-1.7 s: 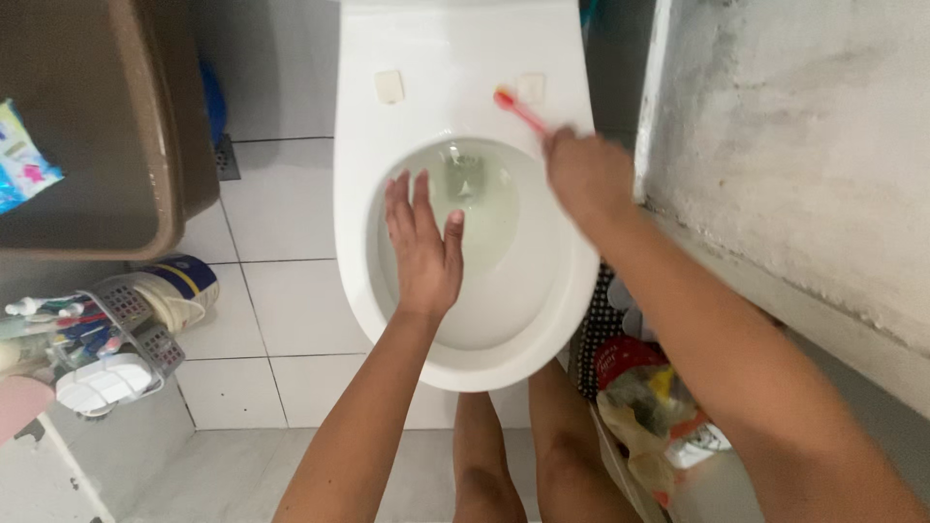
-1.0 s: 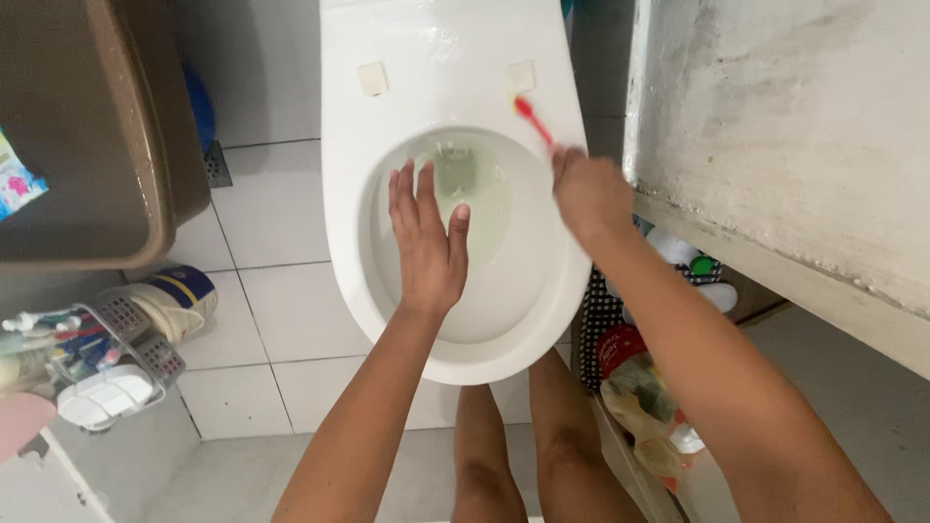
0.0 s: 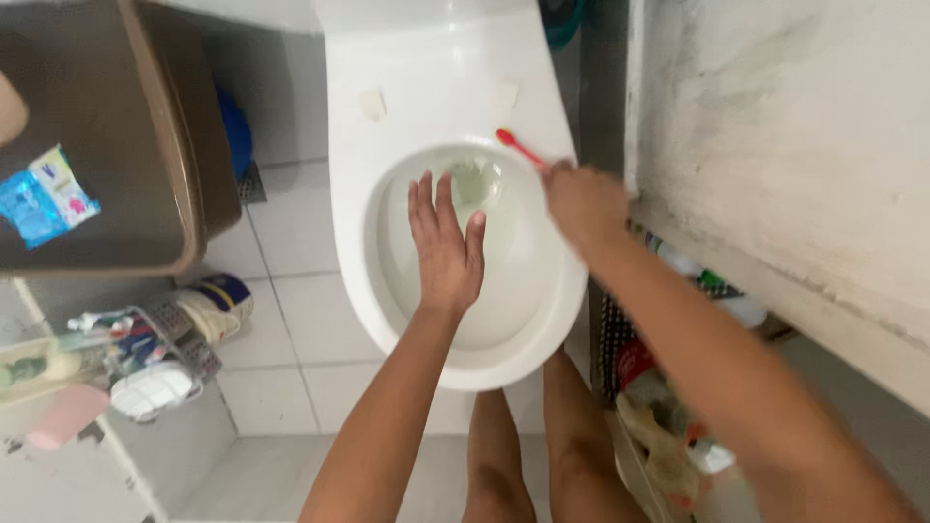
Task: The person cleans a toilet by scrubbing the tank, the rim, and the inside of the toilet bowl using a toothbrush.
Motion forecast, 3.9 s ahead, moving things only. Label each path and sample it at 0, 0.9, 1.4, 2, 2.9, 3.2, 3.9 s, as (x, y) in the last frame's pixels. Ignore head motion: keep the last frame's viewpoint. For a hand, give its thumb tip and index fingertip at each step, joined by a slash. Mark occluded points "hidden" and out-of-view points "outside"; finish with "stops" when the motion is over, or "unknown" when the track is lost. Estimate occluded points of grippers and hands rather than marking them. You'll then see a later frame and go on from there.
red toothbrush: (530, 155) (513, 136) (522, 159) (547, 175) (452, 164) (424, 167) (494, 133)
left hand: (478, 212)/(443, 176) (456, 208)/(407, 158) (448, 222)/(403, 167) (407, 233)/(373, 163) (332, 222)/(339, 151) (336, 206)/(347, 135) (335, 173)/(351, 114)
right hand: (557, 156)/(574, 176) (527, 147)/(558, 167) (535, 171)/(558, 189) (550, 192)/(557, 218) (445, 186)/(447, 205) (417, 187)/(424, 206) (479, 154)/(489, 160)

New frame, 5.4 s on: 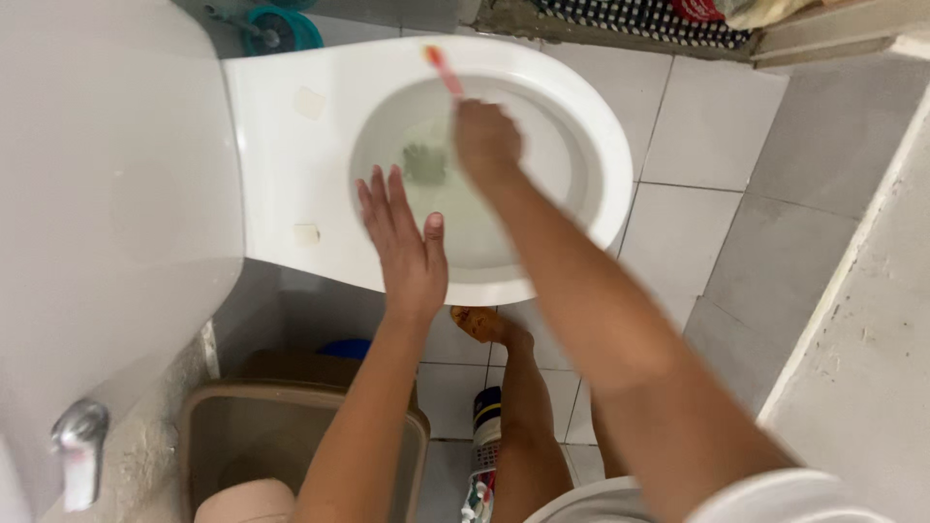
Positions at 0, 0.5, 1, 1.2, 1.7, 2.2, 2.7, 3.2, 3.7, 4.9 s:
red toothbrush: (450, 83) (580, 151) (579, 106) (616, 135) (491, 49) (586, 100) (603, 115) (617, 178) (547, 225) (563, 199)
left hand: (435, 213)/(395, 169) (428, 195)/(380, 157) (477, 160)/(421, 137) (492, 146)/(436, 128) (471, 150)/(420, 137) (478, 160)/(428, 146) (470, 207)/(420, 190) (447, 276)/(396, 259) (455, 298)/(408, 274) (479, 289)/(440, 276)
right hand: (465, 108)/(474, 123) (600, 156)/(622, 164) (597, 114)/(633, 102) (633, 131)/(650, 110) (530, 44)/(534, 40) (621, 118)/(649, 115) (624, 125)/(654, 130) (635, 203)/(643, 215) (564, 243)/(564, 254) (610, 194)/(575, 175)

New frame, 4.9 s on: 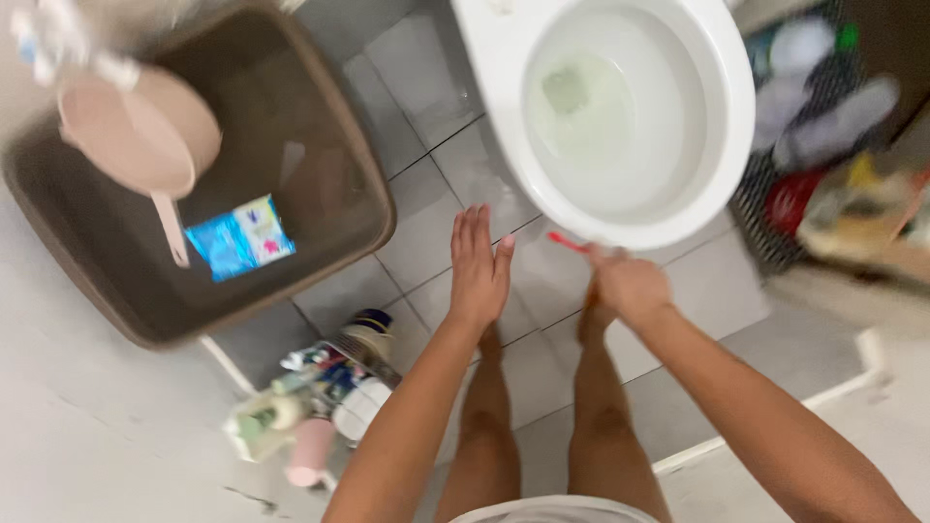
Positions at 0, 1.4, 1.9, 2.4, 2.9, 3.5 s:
red toothbrush: (580, 248) outside outside (567, 105) (561, 87) (567, 152)
left hand: (511, 236)/(484, 203) (436, 145)/(442, 131) (427, 113)/(423, 101) (422, 145)/(421, 134) (426, 161)/(394, 105) (404, 153)/(389, 95)
right hand: (610, 274)/(600, 243) outside outside (589, 92)/(593, 86) (583, 70)/(562, 65) (588, 144)/(571, 136)

